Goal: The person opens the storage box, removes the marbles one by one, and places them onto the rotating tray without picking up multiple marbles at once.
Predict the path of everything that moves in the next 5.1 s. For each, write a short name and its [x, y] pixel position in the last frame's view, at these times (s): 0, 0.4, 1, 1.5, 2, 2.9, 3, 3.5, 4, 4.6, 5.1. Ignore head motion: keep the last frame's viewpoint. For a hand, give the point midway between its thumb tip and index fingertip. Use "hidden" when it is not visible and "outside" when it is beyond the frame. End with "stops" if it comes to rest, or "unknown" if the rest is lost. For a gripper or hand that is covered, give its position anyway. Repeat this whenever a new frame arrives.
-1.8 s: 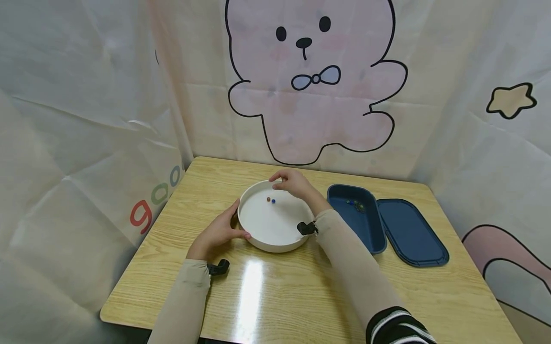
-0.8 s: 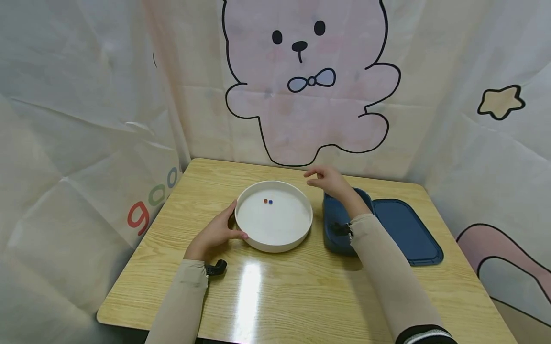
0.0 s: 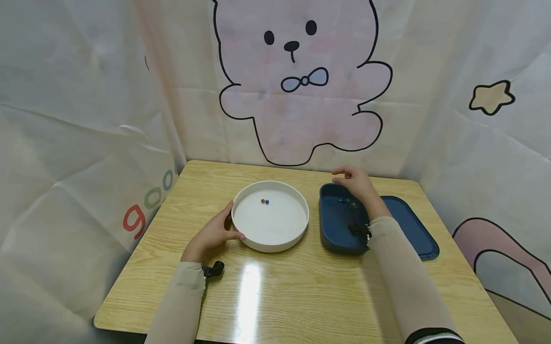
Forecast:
pale blue glass marble: hidden hidden hidden hidden hidden hidden hidden hidden [347, 199] [344, 188] [331, 181]
right hand: [336, 177] [350, 180] [355, 188] [355, 195] [354, 201] [354, 206] [354, 206] [352, 206] [352, 200] [349, 187] [335, 181]

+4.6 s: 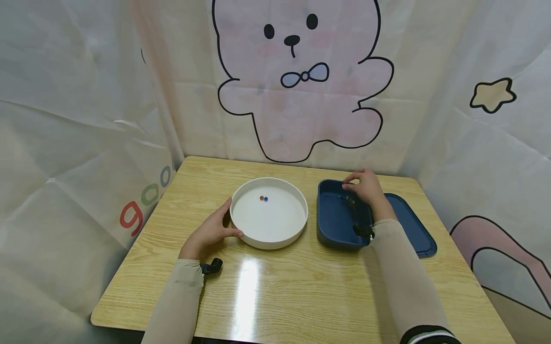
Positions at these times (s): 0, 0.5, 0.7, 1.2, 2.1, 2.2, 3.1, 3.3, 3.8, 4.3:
pale blue glass marble: [343, 185] [331, 179] [323, 177] [306, 174] [278, 183] [277, 184] [267, 195] stops
right hand: [349, 185] [335, 178] [327, 177] [309, 175] [282, 182] [280, 184] [270, 191] [271, 187] [282, 175] [295, 172]

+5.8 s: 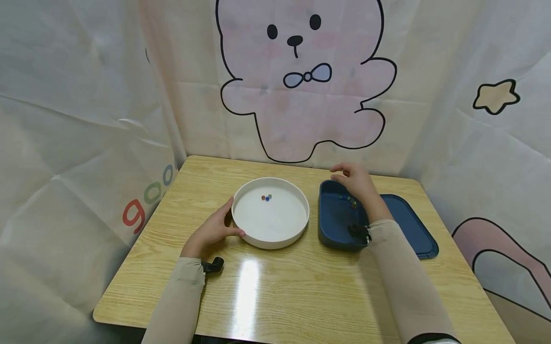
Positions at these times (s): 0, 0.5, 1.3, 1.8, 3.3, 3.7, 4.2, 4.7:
right hand: [334, 174] [344, 176] [354, 184] [356, 188] [359, 194] [358, 197] [356, 200] [356, 203]

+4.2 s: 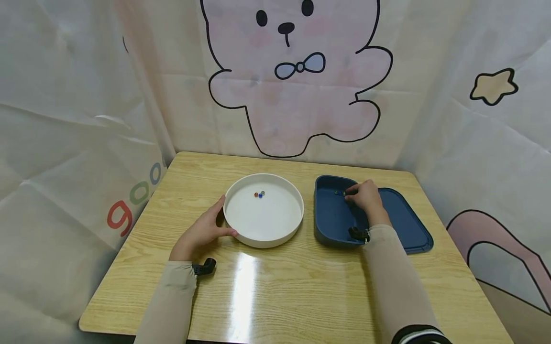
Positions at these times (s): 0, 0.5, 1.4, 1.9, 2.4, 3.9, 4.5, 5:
orange glass marble: hidden [345, 198] [348, 187] [348, 179] [334, 169] [276, 175] [263, 181] [258, 185]
right hand: [351, 195] [351, 198] [353, 188] [352, 179] [338, 170] [279, 176] [266, 181] [260, 184]

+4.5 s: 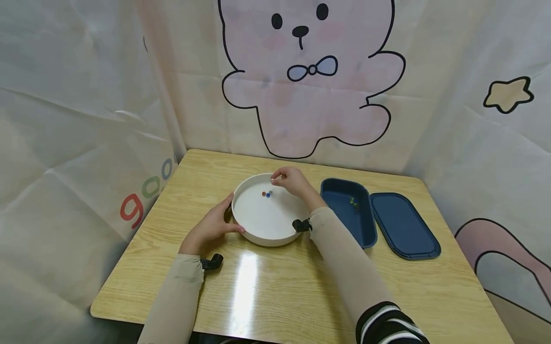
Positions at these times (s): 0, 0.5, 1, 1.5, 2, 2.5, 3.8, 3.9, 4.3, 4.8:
orange glass marble: [272, 181] [267, 185] [267, 192] stops
right hand: [275, 181] [269, 184] [271, 175] [302, 167] [337, 168] [355, 177] [358, 192] [358, 193] [357, 197] [357, 201]

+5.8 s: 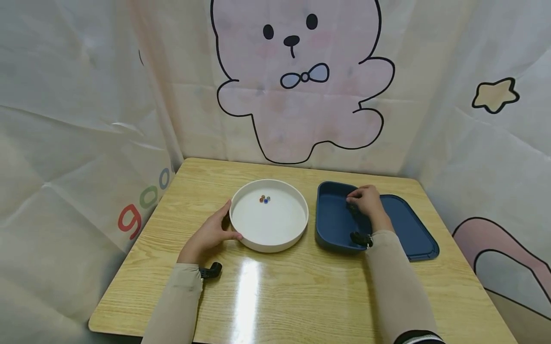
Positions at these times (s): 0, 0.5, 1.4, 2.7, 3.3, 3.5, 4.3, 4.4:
yellow glass marble: [348, 201] [357, 182] [326, 179] [272, 192] [267, 198] [261, 209] stops
right hand: [354, 199] [362, 181] [331, 177] [277, 190] [271, 194] [271, 194] [296, 178] [301, 177]

